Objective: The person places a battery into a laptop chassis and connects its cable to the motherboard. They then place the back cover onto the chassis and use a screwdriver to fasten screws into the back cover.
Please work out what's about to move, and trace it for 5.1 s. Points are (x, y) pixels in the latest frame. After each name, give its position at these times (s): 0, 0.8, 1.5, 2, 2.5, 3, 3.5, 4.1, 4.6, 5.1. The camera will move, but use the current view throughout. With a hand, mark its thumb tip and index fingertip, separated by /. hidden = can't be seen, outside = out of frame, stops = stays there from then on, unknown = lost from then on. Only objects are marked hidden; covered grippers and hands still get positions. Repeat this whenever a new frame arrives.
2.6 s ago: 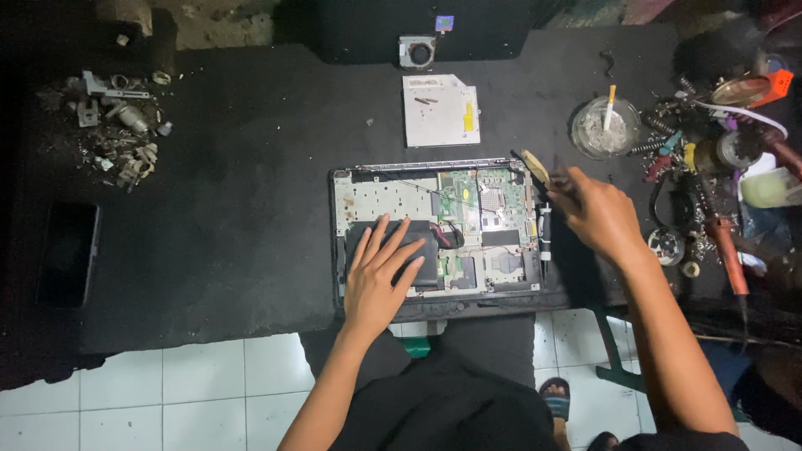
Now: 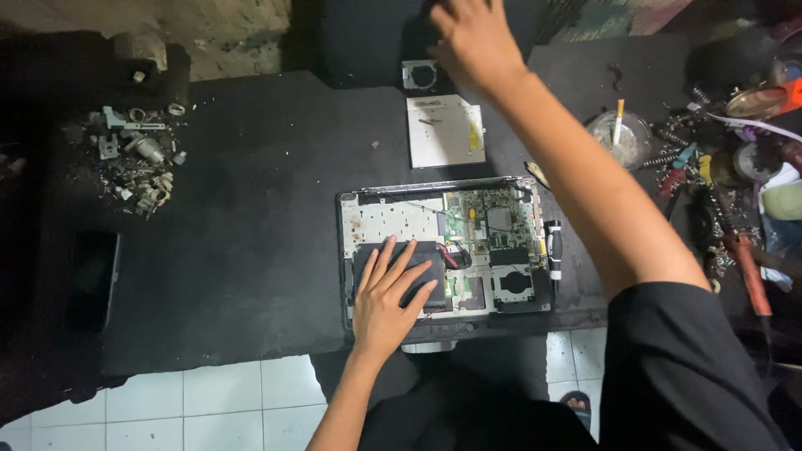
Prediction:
small cooling fan: (420, 75) (471, 58) (521, 123) stops
black laptop back cover: (395, 35) (395, 35) (429, 13) (470, 70) (533, 158) (646, 315) (616, 256) (554, 293) (450, 302) (449, 291)
left hand: (433, 284)/(431, 261) (431, 284)/(431, 261) (433, 284)/(434, 262) (433, 283)/(432, 262) (436, 292)/(434, 253) (443, 299)/(435, 251) (439, 292)/(431, 249) (385, 292)/(371, 249) (348, 304)/(343, 283) (360, 304)/(343, 281)

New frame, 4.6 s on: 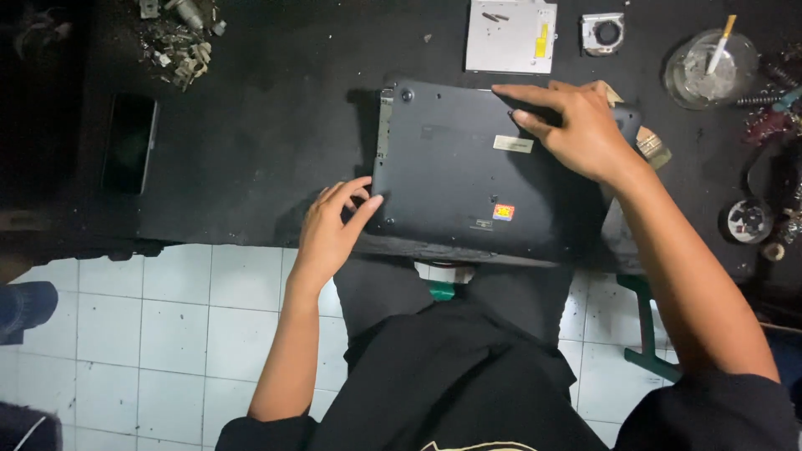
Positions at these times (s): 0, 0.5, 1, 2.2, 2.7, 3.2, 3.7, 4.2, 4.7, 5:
black laptop back cover: (499, 173) (495, 171) (487, 170) (489, 169) (487, 166) (489, 167) (477, 213) stops
laptop chassis: (489, 178) (489, 178) (489, 178) (487, 173) (486, 168) (488, 170) (476, 215) stops
left hand: (376, 200)/(374, 182) (388, 208)/(373, 182) (384, 208)/(370, 183) (388, 238)/(369, 209) (388, 241)/(370, 210) (393, 236)/(372, 212) (371, 276)/(360, 261) (369, 260)/(372, 279) (373, 272)/(387, 282) (371, 261)/(380, 270)
right hand: (518, 116)/(498, 89) (507, 112)/(490, 89) (501, 110)/(504, 87) (592, 239)/(601, 224) (587, 240)/(597, 228) (586, 244)/(595, 232) (581, 289)/(586, 278) (579, 282)/(573, 282) (589, 277)/(581, 295) (589, 267)/(572, 295)

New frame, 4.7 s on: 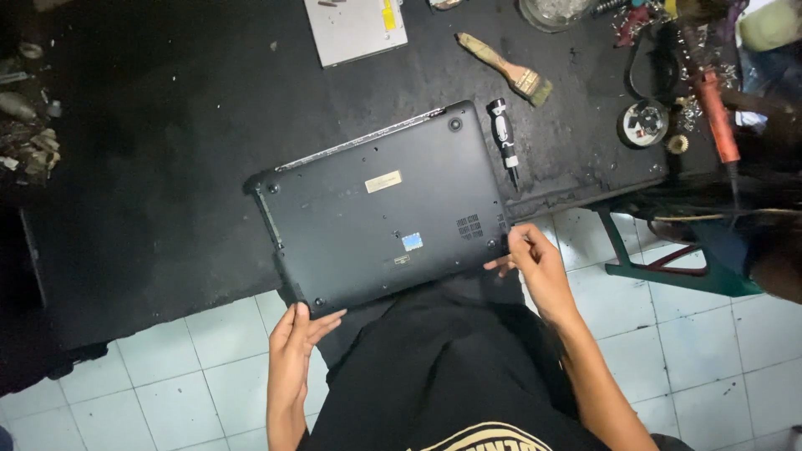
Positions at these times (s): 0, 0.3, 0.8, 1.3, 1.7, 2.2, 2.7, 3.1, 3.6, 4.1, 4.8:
black laptop back cover: (386, 212) (386, 212) (385, 211) (386, 212) (386, 212) (377, 230) (374, 241) (369, 235) (367, 222) (371, 219) (376, 207)
laptop chassis: (386, 214) (386, 214) (385, 214) (386, 215) (386, 214) (378, 231) (376, 241) (371, 235) (370, 223) (373, 220) (377, 208)
left hand: (304, 304)/(326, 306) (298, 293)/(314, 297) (297, 290)/(315, 293) (367, 319)/(370, 323) (388, 276)/(409, 277) (361, 298)/(390, 309) (356, 310)/(384, 316) (358, 306)/(389, 314) (370, 291)/(401, 295) (275, 290)/(299, 289) (327, 252)/(302, 207)
right hand: (512, 233)/(512, 252) (508, 224)/(503, 255) (510, 228)/(510, 254) (451, 268)/(439, 283) (435, 267)/(428, 261) (532, 244)/(479, 235) (485, 213)/(492, 224) (459, 133)/(464, 160) (399, 243)/(386, 207) (372, 308)/(347, 258) (393, 271)/(376, 228)

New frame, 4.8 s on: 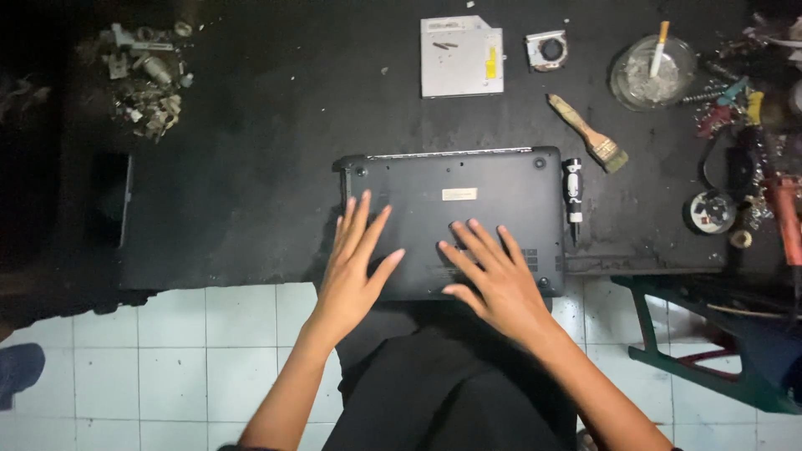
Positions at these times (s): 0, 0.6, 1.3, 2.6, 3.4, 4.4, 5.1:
black laptop back cover: (454, 224) (448, 198) (447, 185) stops
laptop chassis: (454, 225) (448, 199) (447, 187) stops
black and white screwdriver: (573, 197) (573, 197) (579, 175) (629, 200) (623, 259) (624, 250) (641, 253)
left hand: (397, 254)/(387, 208) (421, 208)/(407, 163) (431, 86)/(425, 83) (481, 189)/(499, 184) (498, 230)/(514, 236) (509, 219)/(523, 225) (445, 67)/(441, 68)
right hand: (446, 289)/(441, 245) (460, 236)/(470, 187) (573, 181)/(593, 166) (607, 213)/(702, 183) (586, 249)/(703, 278) (576, 236)/(687, 267) (604, 248)/(697, 263)

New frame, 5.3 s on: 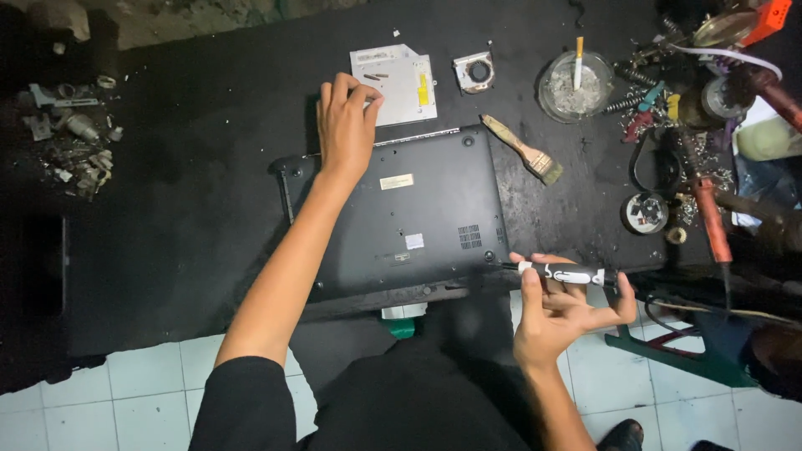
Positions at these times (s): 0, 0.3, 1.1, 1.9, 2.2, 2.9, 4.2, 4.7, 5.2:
black and white screwdriver: (564, 273) (565, 240) (508, 116) (496, 122) (495, 121) (490, 125) (398, 134) (394, 141) (392, 133)
left hand: (378, 102)/(376, 101) (372, 107)/(370, 103) (361, 192)/(328, 153) stops
right hand: (533, 267)/(613, 279) (532, 233)/(624, 241) (494, 121)/(541, 95) (478, 125)/(520, 98) (477, 131)/(512, 99) (478, 137)/(509, 104) (387, 150)/(401, 108) (383, 154)/(387, 116) (379, 147)/(387, 111)

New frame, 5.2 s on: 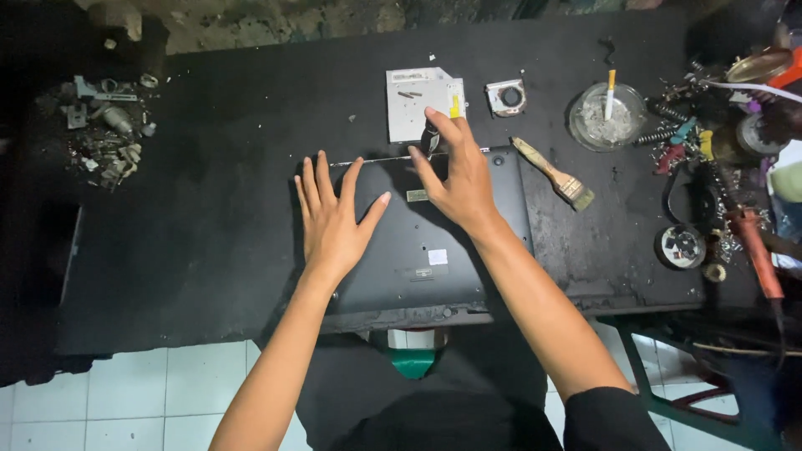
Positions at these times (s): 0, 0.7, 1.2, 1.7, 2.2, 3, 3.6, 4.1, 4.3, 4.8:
black and white screwdriver: (430, 138) (428, 143) (454, 171) (430, 246) (435, 250) (590, 234) (554, 233) (556, 235) (579, 256) (563, 280)
right hand: (414, 153)/(428, 113) (421, 161)/(429, 117) (432, 190)/(476, 134) (424, 251)/(437, 226) (417, 253)/(412, 242) (557, 232)/(636, 221) (528, 244)/(577, 220) (531, 242)/(582, 217) (556, 251)/(620, 240) (546, 283)/(592, 268)

